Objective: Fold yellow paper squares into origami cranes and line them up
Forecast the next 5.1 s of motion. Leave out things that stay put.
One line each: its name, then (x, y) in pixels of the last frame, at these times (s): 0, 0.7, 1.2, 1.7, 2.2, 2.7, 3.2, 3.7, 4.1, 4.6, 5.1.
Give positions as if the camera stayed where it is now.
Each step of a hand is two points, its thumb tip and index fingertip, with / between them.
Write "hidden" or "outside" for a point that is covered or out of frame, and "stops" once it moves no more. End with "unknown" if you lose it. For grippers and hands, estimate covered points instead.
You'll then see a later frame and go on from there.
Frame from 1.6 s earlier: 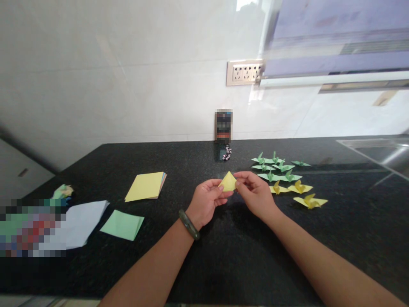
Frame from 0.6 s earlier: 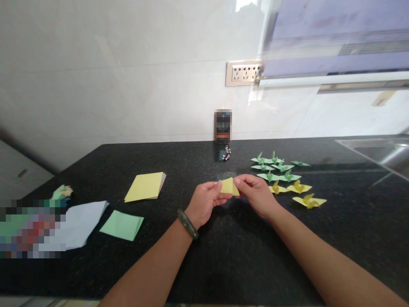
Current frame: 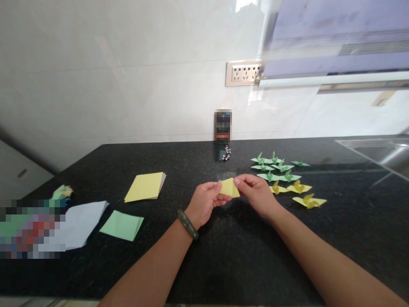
folded yellow origami paper: (229, 188) (233, 189) (233, 195) (233, 195) (232, 195) (231, 194) (231, 196) (227, 189) (226, 191) (231, 195) (229, 204)
left hand: (224, 182)/(228, 187) (232, 193)/(235, 191) (234, 192)/(237, 190) (228, 184)/(233, 193) (232, 189)/(228, 195) (228, 184)/(233, 189) (232, 188)/(231, 192) (227, 185)/(226, 189) stops
right hand: (234, 180)/(232, 186) (232, 187)/(232, 185) (229, 192)/(231, 187) (228, 192)/(229, 190) (228, 189)/(229, 192) (232, 183)/(232, 182) (233, 181)/(230, 183) (236, 177)/(229, 179) (227, 186)/(223, 185) (228, 185)/(231, 192) (224, 195)/(230, 202)

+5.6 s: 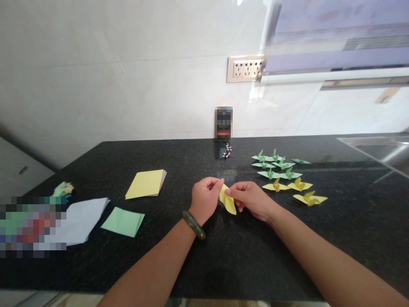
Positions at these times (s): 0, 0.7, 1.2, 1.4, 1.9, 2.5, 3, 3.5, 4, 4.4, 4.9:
folded yellow origami paper: (228, 200) (230, 183) (233, 183) (233, 182) (231, 177) (232, 174) (231, 184) (227, 186) (228, 190) (228, 193) (228, 194)
left hand: (225, 181)/(225, 187) (223, 181)/(221, 183) (228, 188)/(228, 188) (227, 188)/(226, 187) (224, 184)/(223, 183) (228, 185)/(223, 174) (228, 179)/(230, 179) (227, 179)/(231, 179) (227, 179)/(231, 183) (228, 182)/(230, 183) (231, 184)/(232, 186)
right hand: (224, 191)/(230, 200) (236, 179)/(234, 182) (239, 179)/(236, 179) (242, 174)/(239, 174) (232, 181)/(231, 178) (230, 184)/(231, 175) (232, 180)/(229, 183) (233, 182)/(226, 182) (232, 183)/(227, 181) (231, 183)/(228, 181) (231, 183)/(230, 184)

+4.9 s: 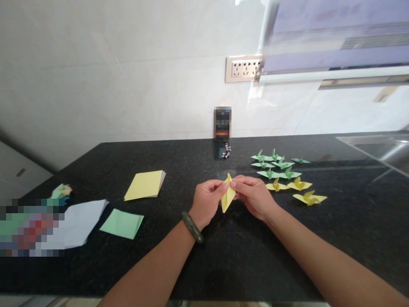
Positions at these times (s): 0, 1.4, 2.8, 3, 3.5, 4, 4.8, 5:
folded yellow origami paper: (228, 194) (228, 198) (229, 199) (229, 198) (230, 197) (228, 190) (228, 190) (223, 183)
left hand: (230, 184)/(231, 186) (232, 189)/(231, 193) (233, 189)/(231, 195) (233, 189)/(231, 194) (232, 190)/(230, 195) (231, 187)/(224, 177) (236, 193)/(232, 196) (227, 183)/(227, 184)
right hand: (230, 183)/(229, 184) (232, 183)/(232, 185) (230, 183)/(231, 189) (233, 179)/(234, 190) (240, 171)/(237, 185) (229, 183)/(231, 185) (229, 184)/(238, 191) (228, 183)/(232, 191)

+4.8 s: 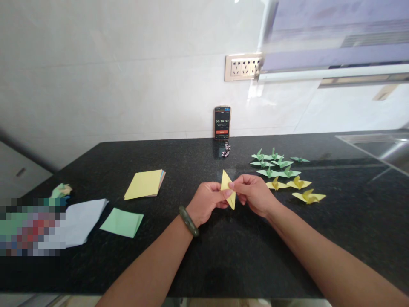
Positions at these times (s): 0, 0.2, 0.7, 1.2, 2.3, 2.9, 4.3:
folded yellow origami paper: (228, 188) (222, 182) (222, 184) (219, 182) (218, 184) (218, 185) (227, 181)
left hand: (235, 192)/(232, 194) (226, 182)/(227, 183) (224, 181)/(225, 186) (223, 179)/(222, 183) (198, 166)/(222, 180) (205, 166)/(219, 180) (223, 178)/(227, 182)
right hand: (228, 183)/(237, 189) (228, 182)/(232, 190) (225, 186)/(234, 195) (224, 188)/(232, 195) (224, 193)/(234, 200) (226, 188)/(232, 199) (230, 183)/(233, 179)

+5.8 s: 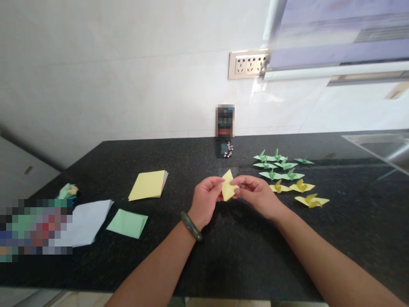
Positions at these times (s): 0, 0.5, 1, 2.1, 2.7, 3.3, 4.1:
folded yellow origami paper: (228, 186) (230, 186) (230, 186) (228, 182) (227, 185) (230, 191) (233, 194)
left hand: (225, 183)/(224, 181) (229, 186)/(227, 184) (227, 185)/(226, 183) (224, 188)/(223, 179) (222, 181)/(225, 176) (225, 185)/(231, 185) (227, 182)/(234, 187)
right hand: (234, 191)/(233, 185) (233, 194)/(232, 183) (234, 196)/(232, 183) (236, 193)/(230, 192) (235, 187)/(232, 188) (236, 191)/(227, 193) (234, 188)/(235, 194)

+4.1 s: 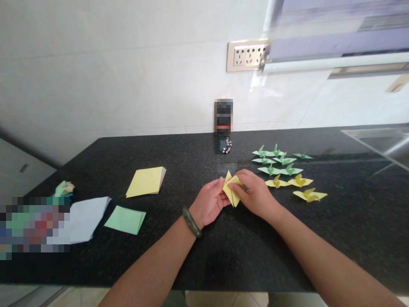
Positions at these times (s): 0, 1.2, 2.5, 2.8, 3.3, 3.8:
left hand: (225, 178)/(233, 183) (228, 182)/(235, 183) (231, 185)/(234, 187) (231, 185)/(234, 190) (224, 180)/(226, 187) (227, 183)/(227, 187)
right hand: (232, 184)/(233, 189) (236, 177)/(233, 181) (236, 178)/(233, 184) (238, 177)/(233, 176) (231, 181)/(233, 177) (230, 186)/(232, 187)

